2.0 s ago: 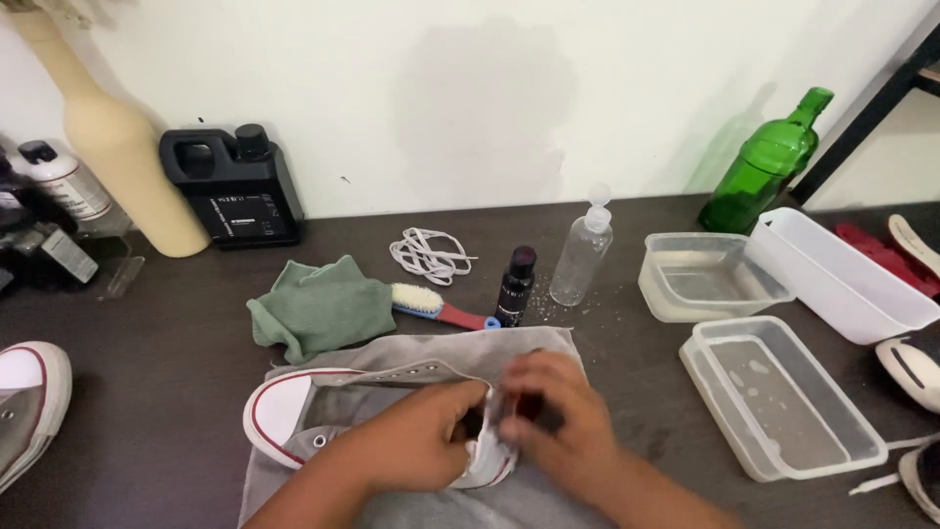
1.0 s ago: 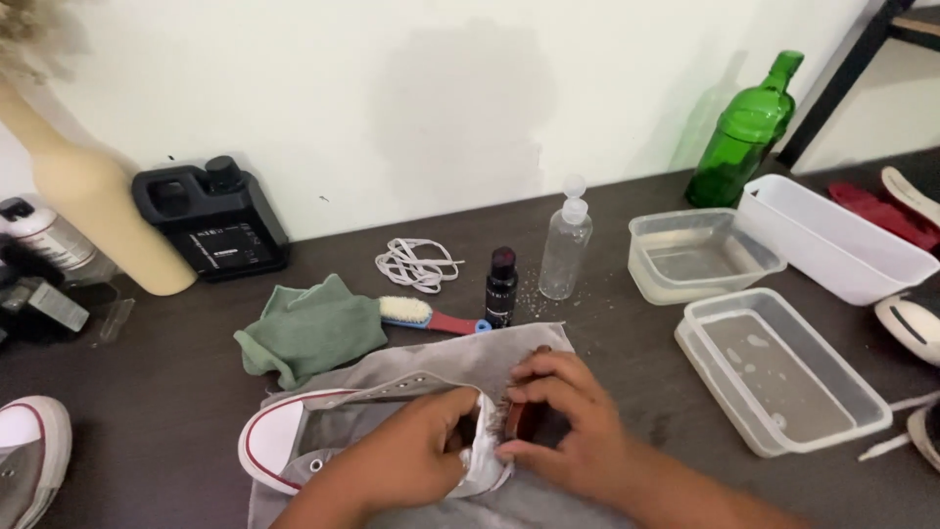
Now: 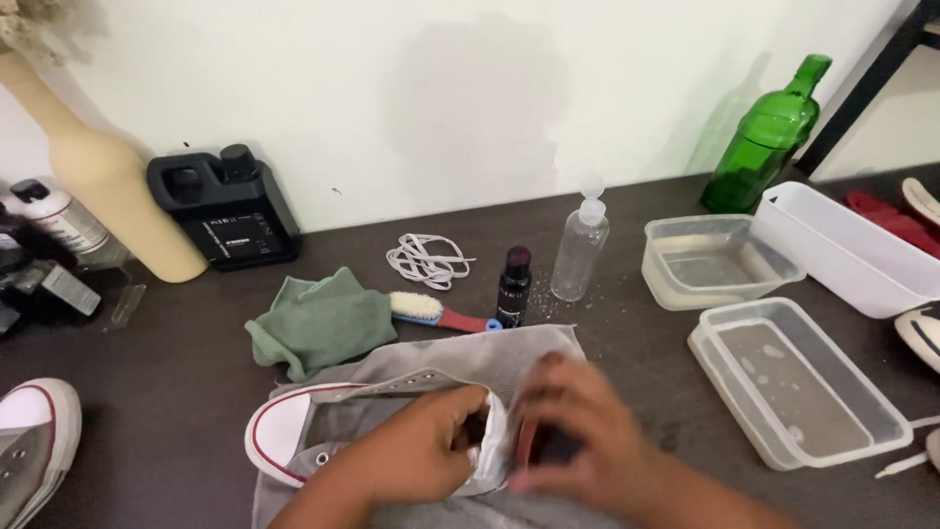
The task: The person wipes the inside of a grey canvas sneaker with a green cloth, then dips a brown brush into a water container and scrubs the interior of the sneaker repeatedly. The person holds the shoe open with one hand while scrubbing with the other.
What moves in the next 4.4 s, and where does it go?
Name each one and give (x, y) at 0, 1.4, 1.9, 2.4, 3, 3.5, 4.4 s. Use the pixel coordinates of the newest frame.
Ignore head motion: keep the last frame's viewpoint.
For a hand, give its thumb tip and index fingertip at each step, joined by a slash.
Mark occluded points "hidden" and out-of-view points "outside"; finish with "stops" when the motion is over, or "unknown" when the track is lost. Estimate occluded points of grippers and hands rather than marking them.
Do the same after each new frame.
brown wooden scrub brush: (530, 426) (528, 414) (510, 465) (519, 446) (528, 419) (508, 473) (524, 429)
right hand: (518, 493)/(520, 414) (503, 468)/(517, 406) (513, 472)/(521, 437) (500, 518)/(506, 478) (502, 493)/(515, 430) (496, 524)/(498, 492) (496, 501)/(505, 462)

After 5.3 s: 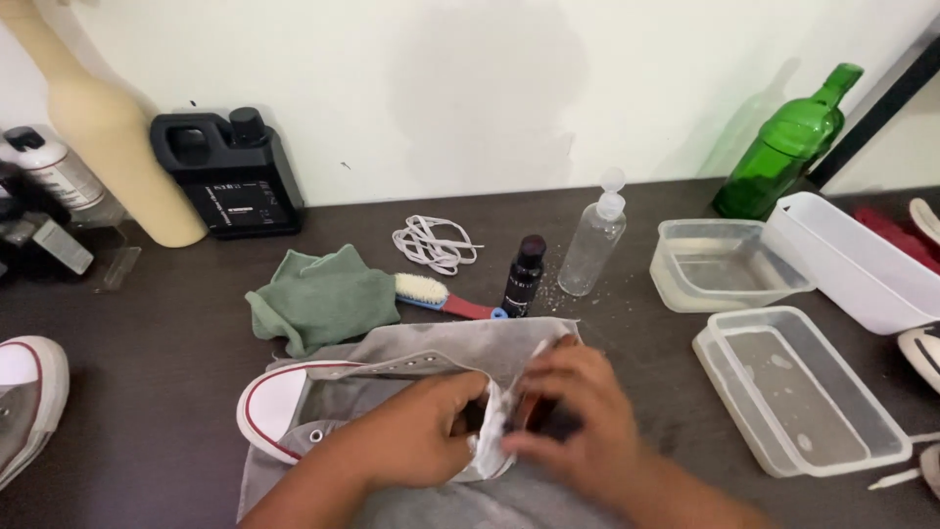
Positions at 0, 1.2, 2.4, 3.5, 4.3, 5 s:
brown wooden scrub brush: (536, 400) (506, 446) (503, 438) (521, 418) (511, 449) (509, 453)
right hand: (499, 450)/(522, 417) (512, 434)/(510, 406) (504, 501)/(482, 469) (500, 486)/(507, 448) (499, 506)/(499, 465) (503, 492)/(489, 490)

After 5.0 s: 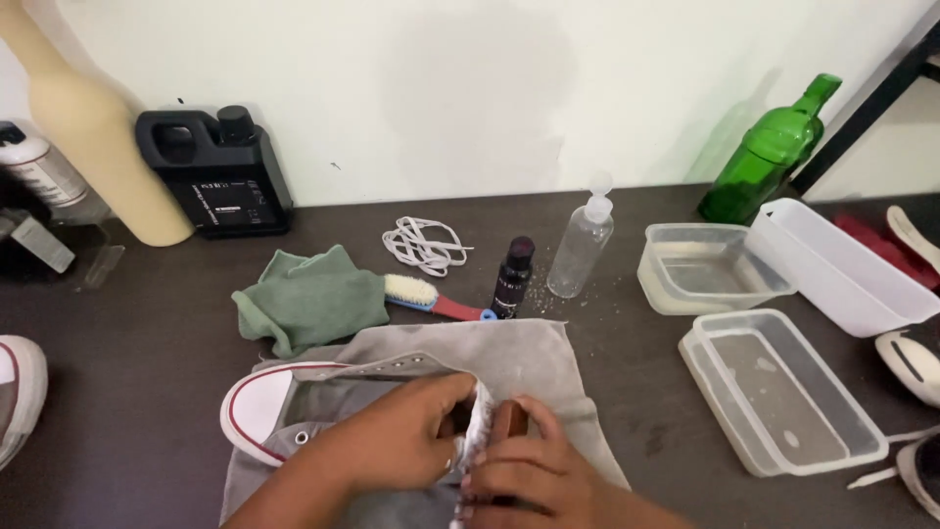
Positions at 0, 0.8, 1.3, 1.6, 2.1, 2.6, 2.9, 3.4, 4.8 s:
brown wooden scrub brush: (496, 458) (519, 397) (492, 452) (494, 444) (514, 398) (491, 453) (491, 452) (506, 438) (493, 470)
right hand: (490, 498)/(476, 495) (490, 444)/(501, 405) (491, 505)/(471, 478) (480, 517)/(474, 457) (484, 444)/(491, 403) (486, 501)/(469, 483) (496, 499)/(502, 414) (491, 485)/(495, 431) (491, 517)/(483, 482)

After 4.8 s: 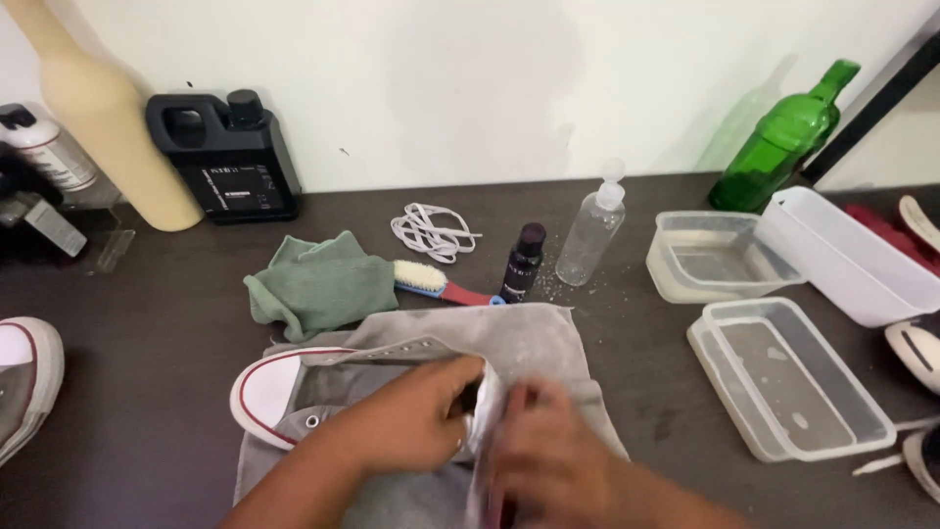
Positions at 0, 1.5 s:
grey canvas sneaker without laces: (363, 400) (354, 417)
left hand: (459, 424)/(468, 413) (438, 437)/(461, 422)
right hand: (505, 497)/(496, 464) (309, 319)/(288, 259)

